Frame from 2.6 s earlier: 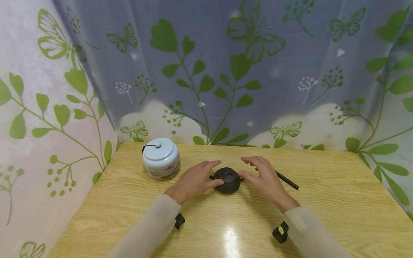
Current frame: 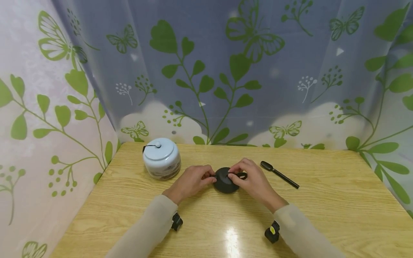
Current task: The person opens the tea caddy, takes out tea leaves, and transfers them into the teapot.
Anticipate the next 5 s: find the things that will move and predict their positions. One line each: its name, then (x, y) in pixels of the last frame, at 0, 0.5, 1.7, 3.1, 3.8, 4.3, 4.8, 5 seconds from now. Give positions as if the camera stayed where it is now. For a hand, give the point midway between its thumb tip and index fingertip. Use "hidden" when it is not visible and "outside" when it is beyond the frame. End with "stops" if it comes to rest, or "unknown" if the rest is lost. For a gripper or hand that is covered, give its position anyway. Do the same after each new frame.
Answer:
black teapot lid: (225, 176) (230, 191) (230, 212) stops
left hand: (215, 176) (215, 176) (215, 176) (201, 176) (175, 174) (157, 171) (154, 157) (157, 154)
right hand: (227, 172) (229, 186) (229, 206) (225, 189) (218, 171) (210, 162) (204, 159) (200, 158)

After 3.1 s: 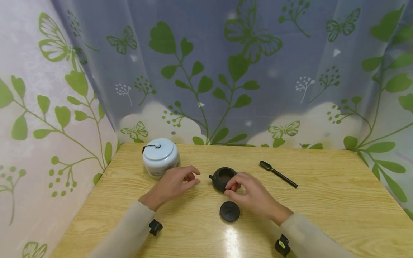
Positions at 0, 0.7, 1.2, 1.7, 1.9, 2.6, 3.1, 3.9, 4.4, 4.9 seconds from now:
pale blue ceramic tea caddy: (161, 163) (161, 163) (161, 163) (161, 163) (162, 163) (165, 165) (169, 170) stops
pale blue caddy lid with tassel: (158, 149) (158, 149) (158, 149) (158, 149) (158, 149) (161, 152) (165, 157) stops
left hand: (200, 176) (174, 174) (157, 171) (154, 157) (157, 154) (161, 157) (165, 161) stops
right hand: (224, 188) (218, 171) (210, 162) (203, 159) (200, 157) (191, 155) (176, 150) (165, 152) stops

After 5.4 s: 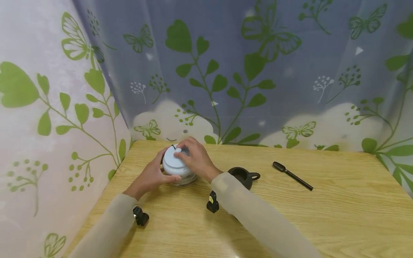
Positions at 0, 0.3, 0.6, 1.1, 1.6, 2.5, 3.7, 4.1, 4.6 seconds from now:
pale blue caddy lid with tassel: (177, 156) (177, 156) (177, 154) (169, 157) (166, 186) (188, 206) (193, 204) stops
right hand: (178, 151) (177, 150) (176, 147) (169, 154) (167, 181) (186, 200) (191, 199) (195, 195) (214, 187)

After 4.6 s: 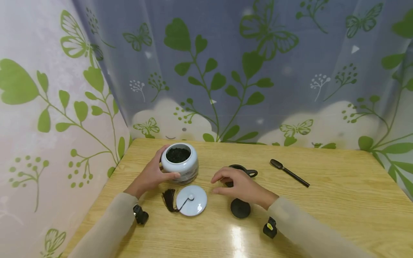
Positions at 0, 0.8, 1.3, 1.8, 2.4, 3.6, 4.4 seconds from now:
dark long-handled tea scoop: (290, 173) (290, 173) (290, 173) (290, 173) (293, 174) (294, 170) (287, 165)
right hand: (212, 184) (249, 174) (268, 172) (284, 169) (290, 177) (292, 168) (289, 158)

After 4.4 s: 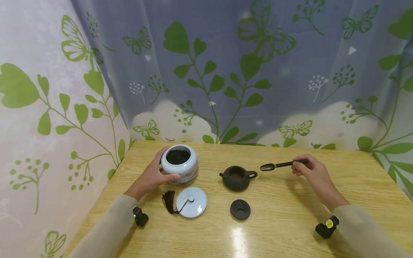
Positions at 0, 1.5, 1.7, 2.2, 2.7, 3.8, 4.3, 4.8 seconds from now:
dark long-handled tea scoop: (284, 164) (227, 147) (218, 145) (199, 146) (192, 148) (188, 152) (187, 153) (189, 148)
right hand: (289, 159) (238, 143) (229, 141) (209, 140) (200, 142) (190, 148) (193, 147) (198, 143)

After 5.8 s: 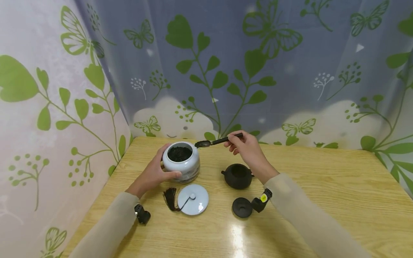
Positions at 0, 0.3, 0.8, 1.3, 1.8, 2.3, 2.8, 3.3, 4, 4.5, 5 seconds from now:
dark long-handled tea scoop: (219, 140) (231, 142) (245, 148) (256, 159) (258, 164) (255, 165) (255, 164) (255, 156) (233, 150) (217, 144) (202, 142)
right hand: (227, 136) (239, 138) (252, 143) (261, 152) (262, 158) (259, 160) (259, 160) (260, 151) (240, 145) (224, 139) (209, 137)

